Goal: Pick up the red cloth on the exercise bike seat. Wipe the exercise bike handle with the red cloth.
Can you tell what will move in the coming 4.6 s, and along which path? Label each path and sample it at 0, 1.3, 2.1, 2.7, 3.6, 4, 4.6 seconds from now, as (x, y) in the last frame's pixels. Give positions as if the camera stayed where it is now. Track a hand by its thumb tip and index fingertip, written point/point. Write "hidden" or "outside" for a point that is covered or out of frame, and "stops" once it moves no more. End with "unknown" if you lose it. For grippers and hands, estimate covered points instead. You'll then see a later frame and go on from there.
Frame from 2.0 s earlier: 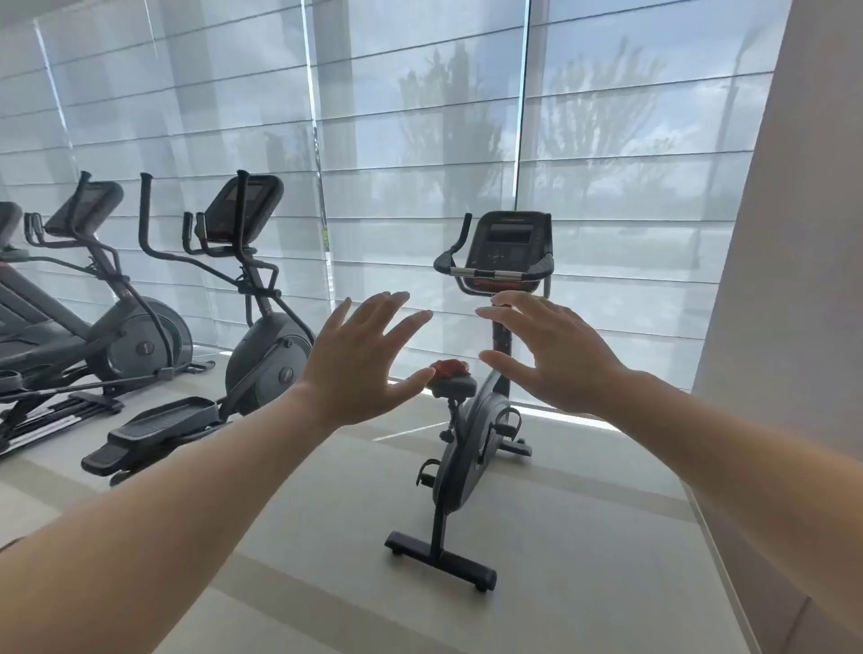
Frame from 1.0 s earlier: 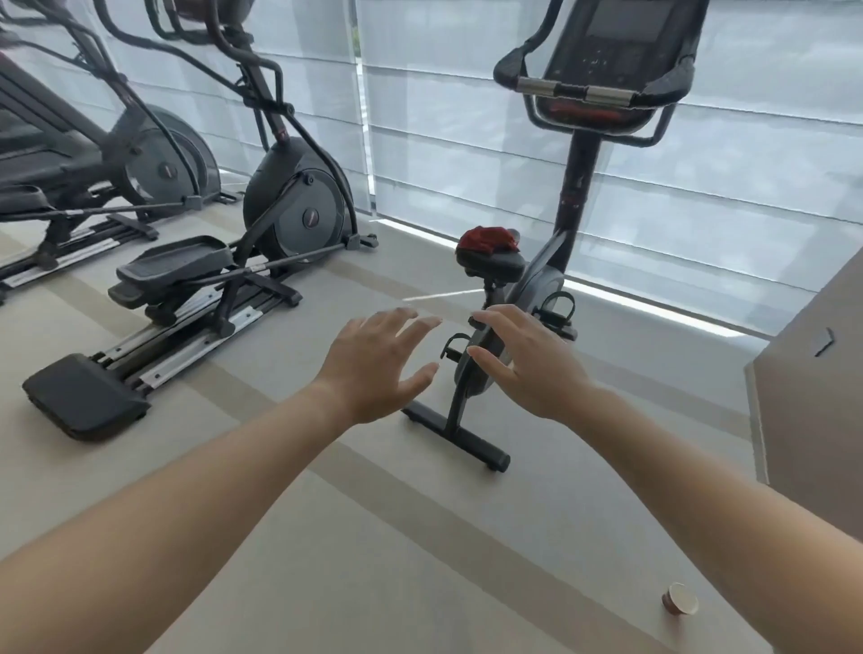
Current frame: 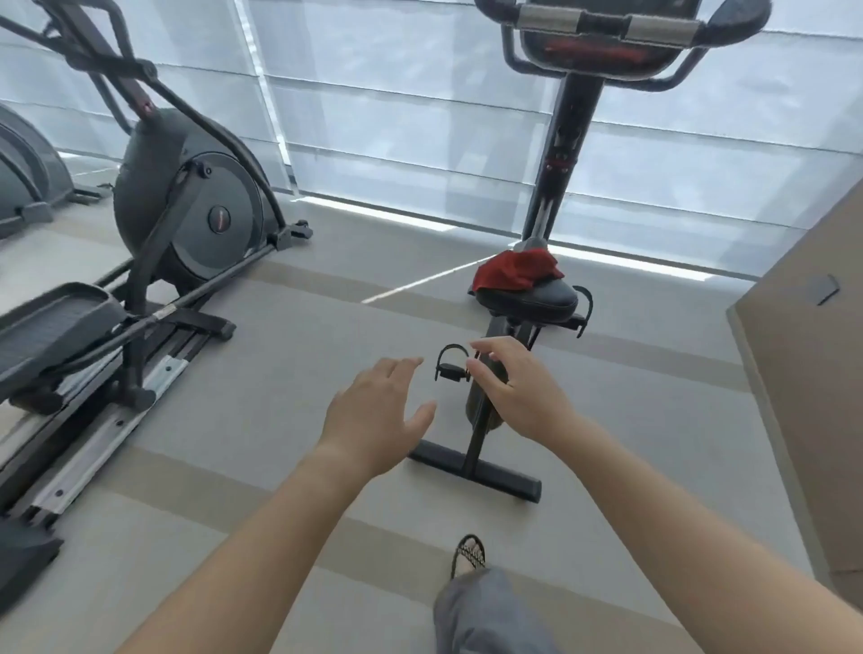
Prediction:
red cloth with drawstrings: (515, 270) (498, 277) (390, 118) (390, 40) outside outside outside
left hand: (433, 393)/(421, 346) (479, 219)/(480, 209) (385, 106)/(394, 80) (388, 19)/outside outside outside outside
right hand: (467, 361)/(467, 345) (501, 257)/(502, 254) (391, 96)/(392, 88) (399, 16)/outside outside outside outside

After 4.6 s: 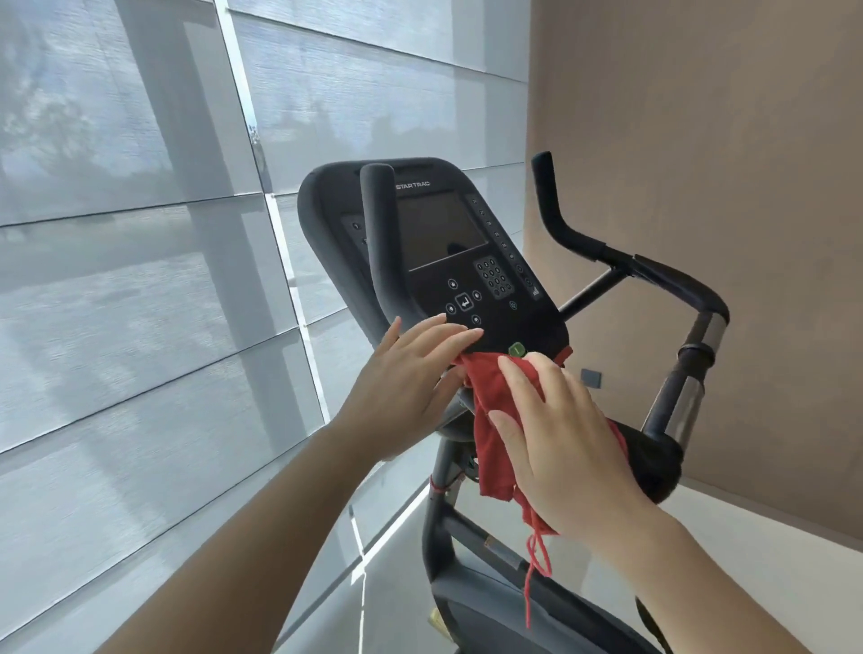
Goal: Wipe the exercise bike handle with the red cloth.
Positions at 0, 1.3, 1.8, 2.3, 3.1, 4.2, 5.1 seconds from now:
red cloth with drawstrings: (502, 425) (527, 456) (541, 458) (543, 459) (543, 461) (553, 471) (460, 406)
left hand: (467, 365)/(479, 333) (463, 385)/(478, 359) (476, 380)/(481, 366) (484, 381)/(480, 367) (479, 378)/(479, 368) (455, 377)/(462, 331) (428, 338)/(440, 328)
right hand: (494, 402)/(502, 359) (531, 390)/(539, 369) (550, 400)/(544, 370) (557, 413)/(550, 378) (540, 474)/(545, 397) (560, 421)/(551, 401) (464, 356)/(502, 360)

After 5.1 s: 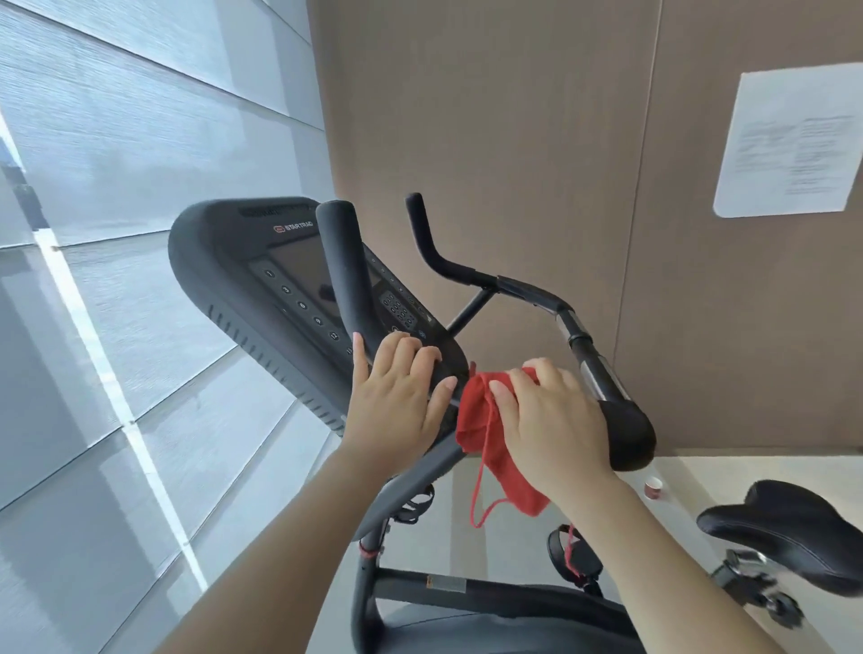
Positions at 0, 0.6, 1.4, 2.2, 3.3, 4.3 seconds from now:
red cloth with drawstrings: (494, 432) (523, 439) (602, 457) (525, 432) (527, 421) (426, 364)
left hand: (448, 373)/(432, 364) (448, 375)/(432, 367) (582, 404)/(575, 368) (531, 389)/(523, 367) (534, 370)/(525, 375) (455, 366)/(443, 342)
right hand: (497, 380)/(507, 378) (539, 422)/(518, 385) (629, 456)/(586, 359) (599, 420)/(556, 379) (604, 420)/(557, 390) (540, 380)/(502, 363)

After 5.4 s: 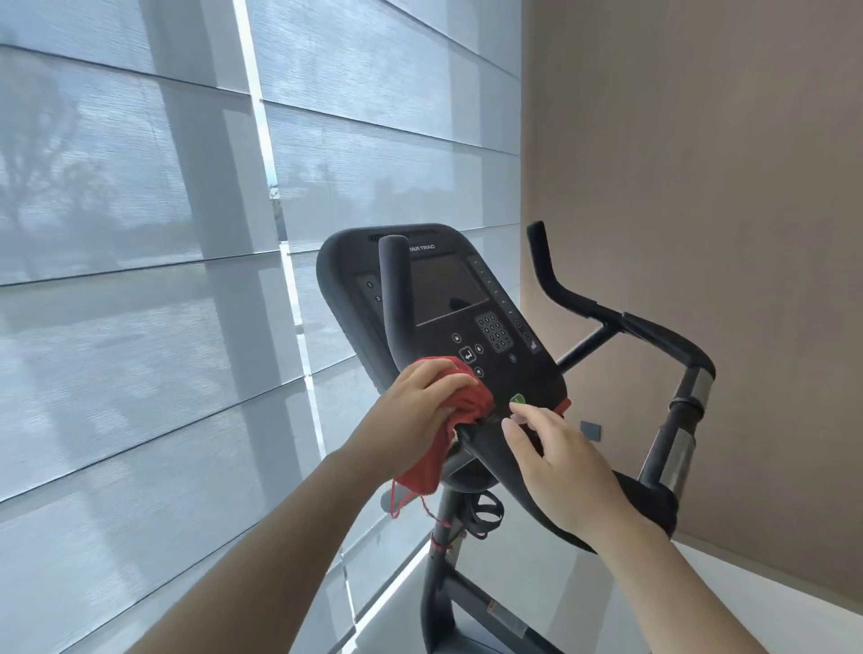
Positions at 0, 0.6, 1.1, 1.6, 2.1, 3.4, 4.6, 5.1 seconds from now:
red cloth with drawstrings: (442, 418) (401, 318) (399, 324) (427, 404) (440, 400) (411, 382) (376, 363) (395, 302)
left hand: (455, 395)/(473, 378) (399, 310)/(406, 268) (395, 313)/(407, 282) (435, 389)/(453, 366) (454, 384)/(480, 370) (370, 373)/(381, 338) (368, 306)/(378, 308) (365, 302)/(375, 305)
right hand: (508, 419)/(503, 397) (498, 413)/(495, 390) (499, 417)/(491, 394) (499, 423)/(495, 411) (505, 422)/(503, 407) (417, 353)/(424, 323) (376, 327)/(402, 316) (396, 256)/(402, 227)

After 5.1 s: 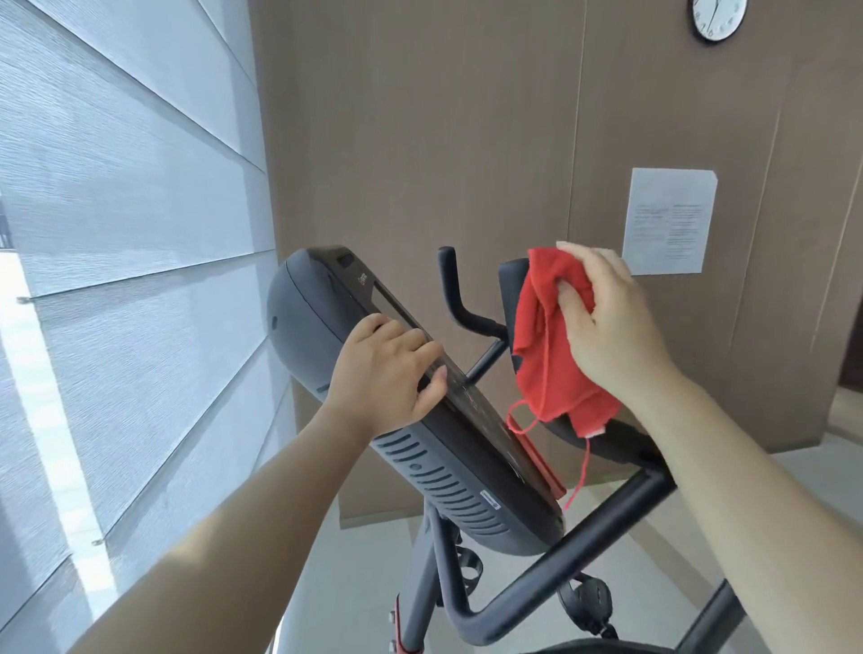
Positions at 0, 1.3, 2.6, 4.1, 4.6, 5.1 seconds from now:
red cloth with drawstrings: (556, 344) (521, 368) (585, 450) (656, 483) (649, 476) (510, 339)
left hand: (442, 356)/(422, 358) (445, 355)/(427, 362) (441, 358)/(428, 364) (685, 432)/(641, 410) (654, 418)/(625, 411) (496, 265)/(490, 267)
right hand: (563, 283)/(553, 246) (528, 307)/(547, 264) (569, 379)/(558, 363) (707, 417)/(657, 396) (690, 417)/(658, 397) (629, 427)/(588, 406)

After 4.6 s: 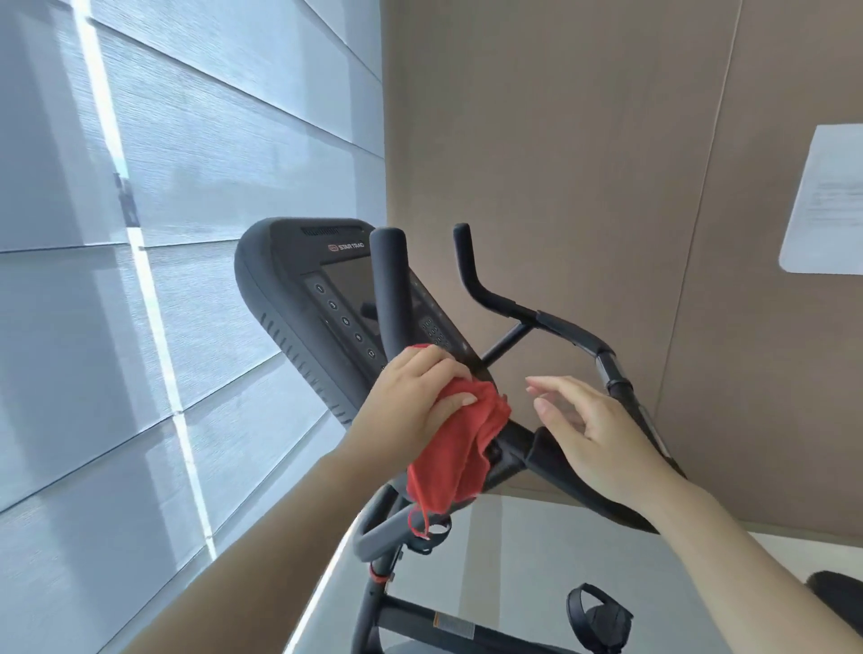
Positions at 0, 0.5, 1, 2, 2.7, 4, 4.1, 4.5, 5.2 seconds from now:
red cloth with drawstrings: (456, 442) (341, 295) (371, 303) (381, 332) (388, 379) (436, 386) (440, 386) (457, 401) (428, 412)
left hand: (473, 390)/(464, 382) (325, 231)/(328, 233) (363, 240)/(370, 219) (389, 305)/(374, 271) (394, 343)/(378, 313) (489, 395)/(486, 382) (494, 389)/(491, 381) (480, 387)/(496, 374) (380, 355)/(388, 319)
right hand: (536, 402)/(521, 379) (458, 396)/(449, 374) (469, 387)/(461, 378) (468, 393)/(461, 383) (476, 394)/(461, 396) (564, 387)/(540, 390) (563, 387)/(540, 388) (560, 388)/(543, 397) (453, 379)/(430, 349)

